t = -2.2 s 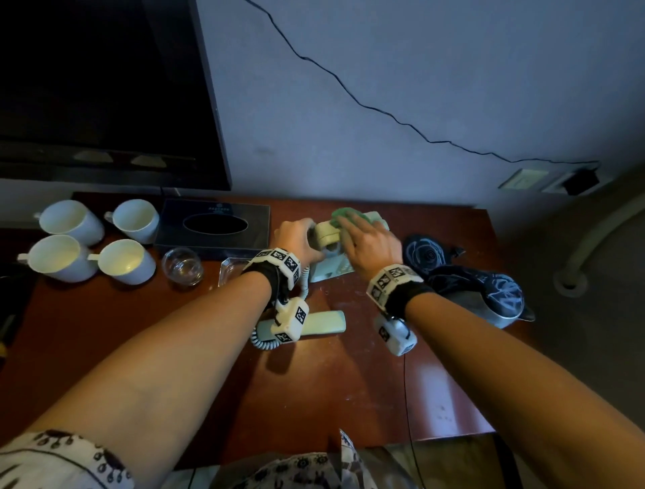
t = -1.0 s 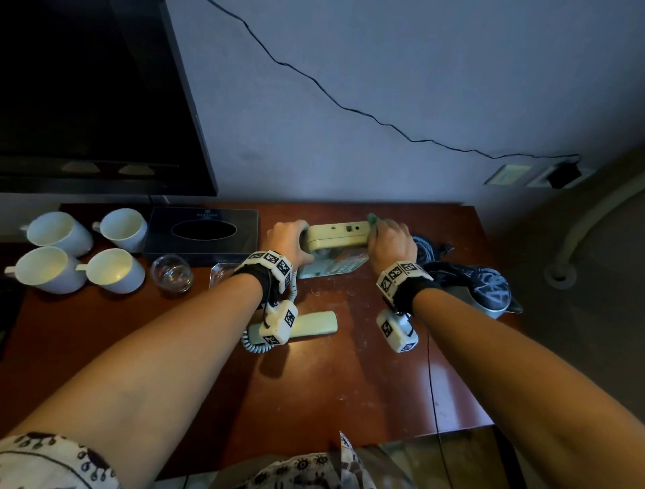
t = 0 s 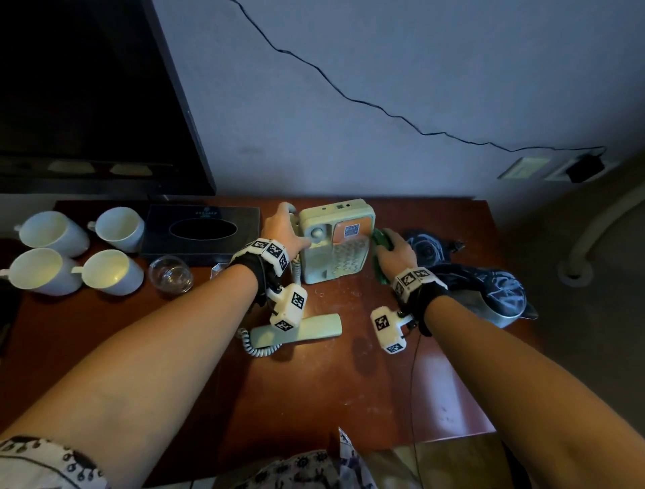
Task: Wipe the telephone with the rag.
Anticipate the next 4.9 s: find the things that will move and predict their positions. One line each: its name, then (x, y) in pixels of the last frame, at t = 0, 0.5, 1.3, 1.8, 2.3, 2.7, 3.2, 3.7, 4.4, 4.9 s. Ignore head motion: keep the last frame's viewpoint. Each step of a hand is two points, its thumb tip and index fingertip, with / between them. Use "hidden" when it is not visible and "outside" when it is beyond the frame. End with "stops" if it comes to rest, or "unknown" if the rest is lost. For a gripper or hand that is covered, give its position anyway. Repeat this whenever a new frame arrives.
cream telephone handset: (298, 330) (298, 330) (298, 330) (298, 330) (298, 330) (302, 330) (289, 266) (306, 233) (301, 230) (304, 221)
green rag: (380, 247) (374, 247) (366, 251) (361, 253) (344, 290) (336, 310) (333, 268) (325, 259) (323, 254) (324, 238)
left hand: (310, 243)/(296, 214) (307, 217)/(295, 221) (298, 222)/(284, 215) (294, 234)/(283, 226) (293, 339)/(283, 311) (284, 349)/(285, 323) (293, 287)/(278, 278) (313, 258)/(303, 248) (308, 248)/(293, 245) (309, 228)/(297, 235)
right hand: (380, 246)/(385, 229) (361, 214)/(360, 216) (346, 210)/(352, 220) (353, 231)/(355, 224) (337, 281)/(345, 266) (328, 304)/(332, 288) (322, 256)/(329, 259) (300, 227)/(306, 236) (298, 219)/(298, 227) (312, 212)/(315, 227)

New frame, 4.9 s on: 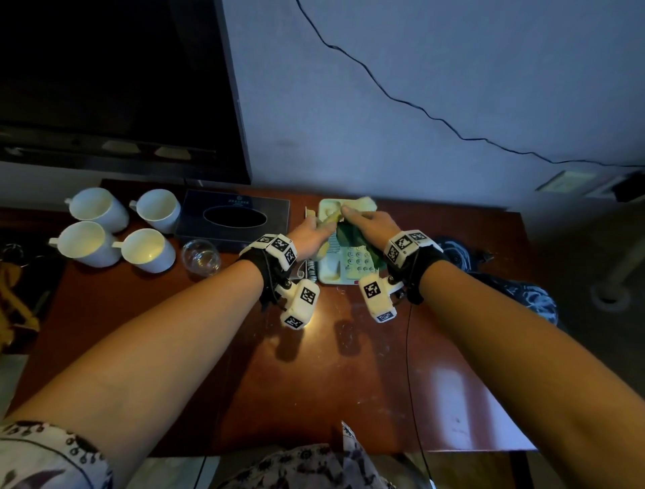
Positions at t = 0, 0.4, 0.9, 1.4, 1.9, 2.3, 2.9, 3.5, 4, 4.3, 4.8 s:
cream telephone handset: (337, 217) (338, 231) stops
green rag: (353, 235) (360, 255) (353, 262) (350, 263) (347, 264) (329, 276) (332, 281) (331, 279) (343, 258) (342, 235) (343, 233)
coiled telephone cord: (310, 270) (310, 270) (310, 270) (310, 270) (344, 246) (324, 267) (321, 275) (317, 252) (324, 212) (325, 206) (323, 225)
left hand: (339, 224)/(326, 230) (336, 241)/(334, 235) (325, 247)/(322, 243) (327, 247)/(324, 247) (292, 279)/(290, 269) (299, 288)/(288, 285) (315, 288)/(307, 291) (312, 250)/(302, 254) (322, 211)/(311, 185) (318, 209)/(312, 184) (318, 202)/(314, 196)
right hand: (344, 208)/(345, 224) (337, 229)/(340, 233) (331, 238)/(338, 238) (334, 241)/(346, 250) (339, 242)/(349, 251) (320, 256)/(321, 259) (323, 262)/(318, 264) (320, 261)/(317, 262) (336, 237)/(332, 237) (345, 214)/(341, 215) (345, 213)/(341, 214)

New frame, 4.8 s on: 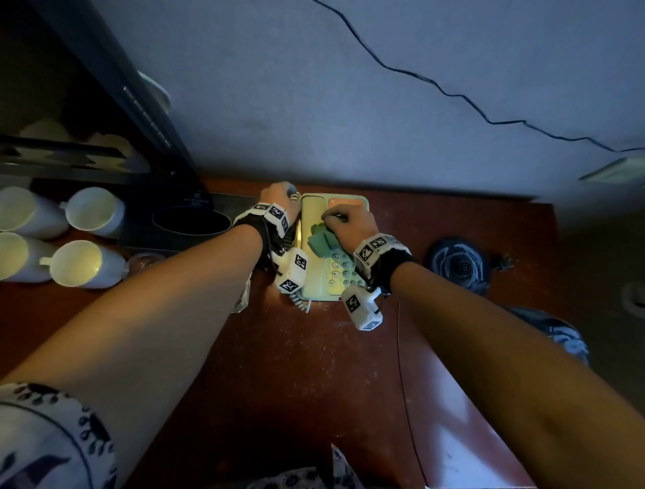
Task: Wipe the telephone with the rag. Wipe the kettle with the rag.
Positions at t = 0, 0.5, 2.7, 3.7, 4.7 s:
green rag: (326, 242) (338, 246) (486, 244) (392, 389) (377, 352)
round black kettle base: (458, 265) (458, 265) (410, 235) (335, 373) (336, 375)
coiled telephone cord: (296, 237) (298, 242) (293, 261) stops
left hand: (297, 199)/(293, 189) (300, 198)/(297, 189) (375, 219)/(361, 209) (324, 395)/(306, 332) (358, 363)/(356, 347)
right hand: (328, 217)/(323, 216) (330, 229)/(338, 220) (478, 241)/(489, 245) (388, 377)/(387, 375) (377, 359)/(390, 318)

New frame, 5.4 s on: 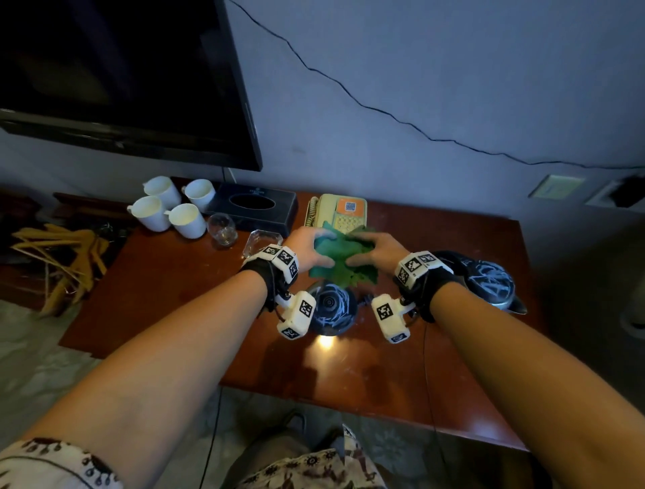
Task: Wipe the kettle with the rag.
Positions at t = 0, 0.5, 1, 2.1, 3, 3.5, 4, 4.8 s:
green rag: (343, 256) (337, 236) (332, 226) (335, 272) (347, 293) (343, 294) (347, 284) (338, 322)
left hand: (332, 267)/(335, 239) (334, 235)/(327, 222) (332, 225)/(333, 225) (334, 303)/(303, 287) (334, 301)/(306, 289) (333, 301)/(306, 288) (335, 304)/(312, 283) (340, 307)/(317, 282)
right hand: (347, 261)/(345, 235) (337, 231)/(338, 237) (332, 217)/(339, 211) (341, 279)/(332, 264) (350, 291)/(344, 291) (349, 294)/(341, 288) (347, 289)/(345, 287) (340, 328)/(338, 321)

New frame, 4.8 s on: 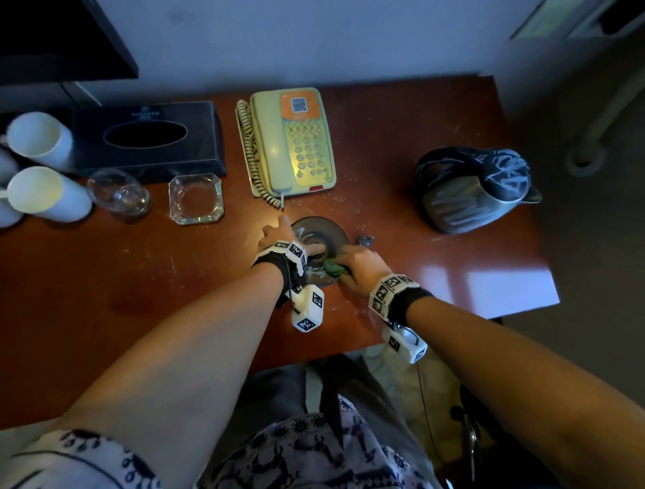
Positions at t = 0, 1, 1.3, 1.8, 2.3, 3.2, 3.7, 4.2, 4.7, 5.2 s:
green rag: (335, 267) (329, 248) (325, 220) (332, 269) (345, 233) (360, 258) (367, 266) (355, 239) (352, 249) (372, 251)
round black kettle base: (316, 250) (313, 251) (317, 250) (319, 246) (322, 246) (327, 246) (331, 250) (342, 263) (346, 264) (345, 270)
left hand: (329, 248)/(284, 221) (321, 250)/(300, 222) (322, 247)/(298, 220) (323, 243)/(293, 216) (328, 246)/(302, 216) (332, 244)/(301, 214) (336, 245)/(298, 217) (346, 260)/(314, 234) (350, 261)/(349, 224) (349, 267)/(335, 228)
right hand: (340, 275)/(333, 266) (332, 254)/(328, 244) (331, 227)/(322, 216) (335, 277)/(327, 268) (352, 240)/(341, 227) (363, 262)/(362, 253) (363, 260)/(369, 262) (362, 247)/(350, 232) (361, 258)/(347, 244) (374, 256)/(365, 249)

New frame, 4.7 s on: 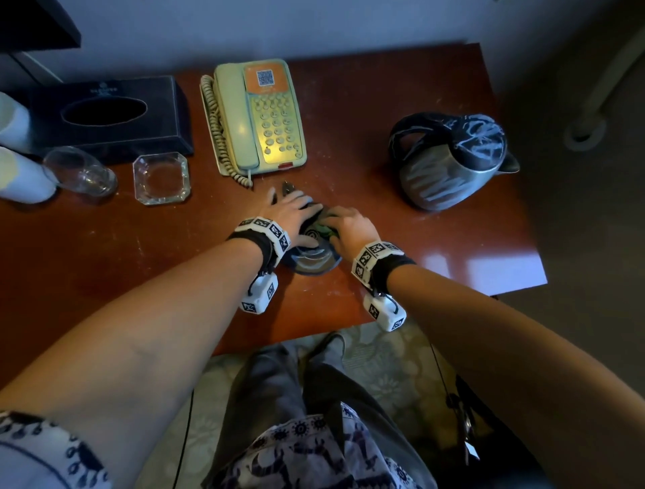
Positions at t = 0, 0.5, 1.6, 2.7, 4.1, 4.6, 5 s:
green rag: (322, 228) (342, 229) (342, 231) (332, 242) (341, 252) (336, 283) (336, 283)
left hand: (320, 240)/(320, 202) (318, 246)/(306, 206) (309, 247)/(283, 209) (307, 249)/(285, 215) (313, 248)/(282, 217) (310, 248)/(273, 226) (305, 244)/(271, 220)
right hand: (332, 237)/(318, 223) (343, 234)/(335, 227) (340, 238)/(335, 231) (334, 245)/(328, 238) (344, 257)/(347, 255) (341, 271)/(346, 279) (340, 271)/(348, 272)

